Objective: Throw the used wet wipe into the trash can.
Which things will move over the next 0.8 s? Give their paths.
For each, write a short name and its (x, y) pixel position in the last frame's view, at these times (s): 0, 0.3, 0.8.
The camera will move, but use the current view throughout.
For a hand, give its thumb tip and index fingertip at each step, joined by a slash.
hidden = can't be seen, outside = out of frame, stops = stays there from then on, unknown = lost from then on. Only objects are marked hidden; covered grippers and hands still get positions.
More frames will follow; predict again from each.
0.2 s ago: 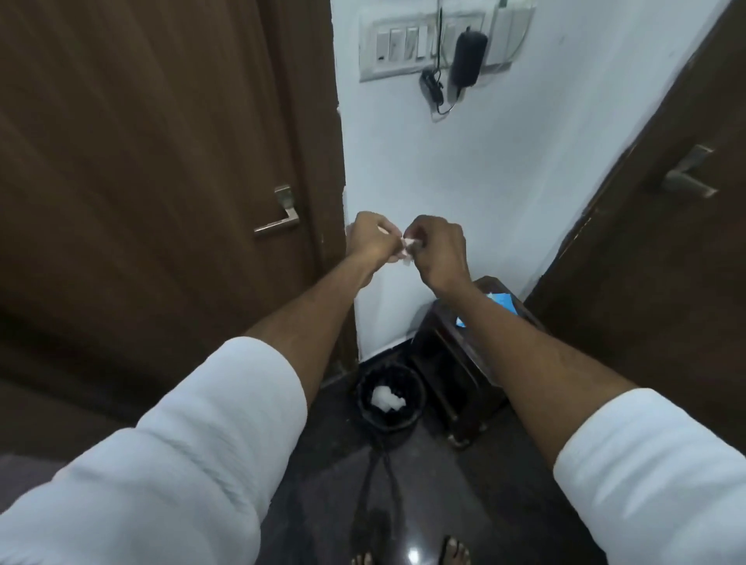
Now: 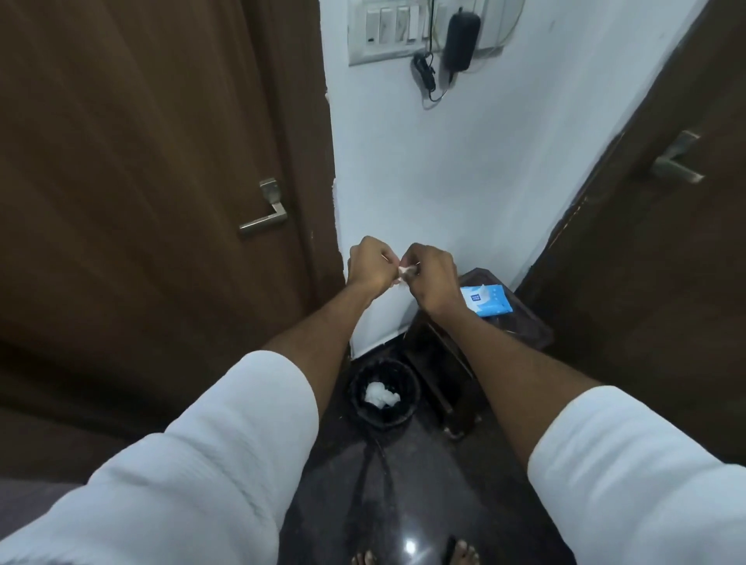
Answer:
crumpled white wet wipe: (403, 273) (405, 280) (387, 352)
left hand: (385, 275)/(396, 274) (386, 287)/(395, 285) (375, 299)/(383, 273)
right hand: (415, 276)/(407, 271) (412, 286)/(407, 278) (426, 305)/(419, 288)

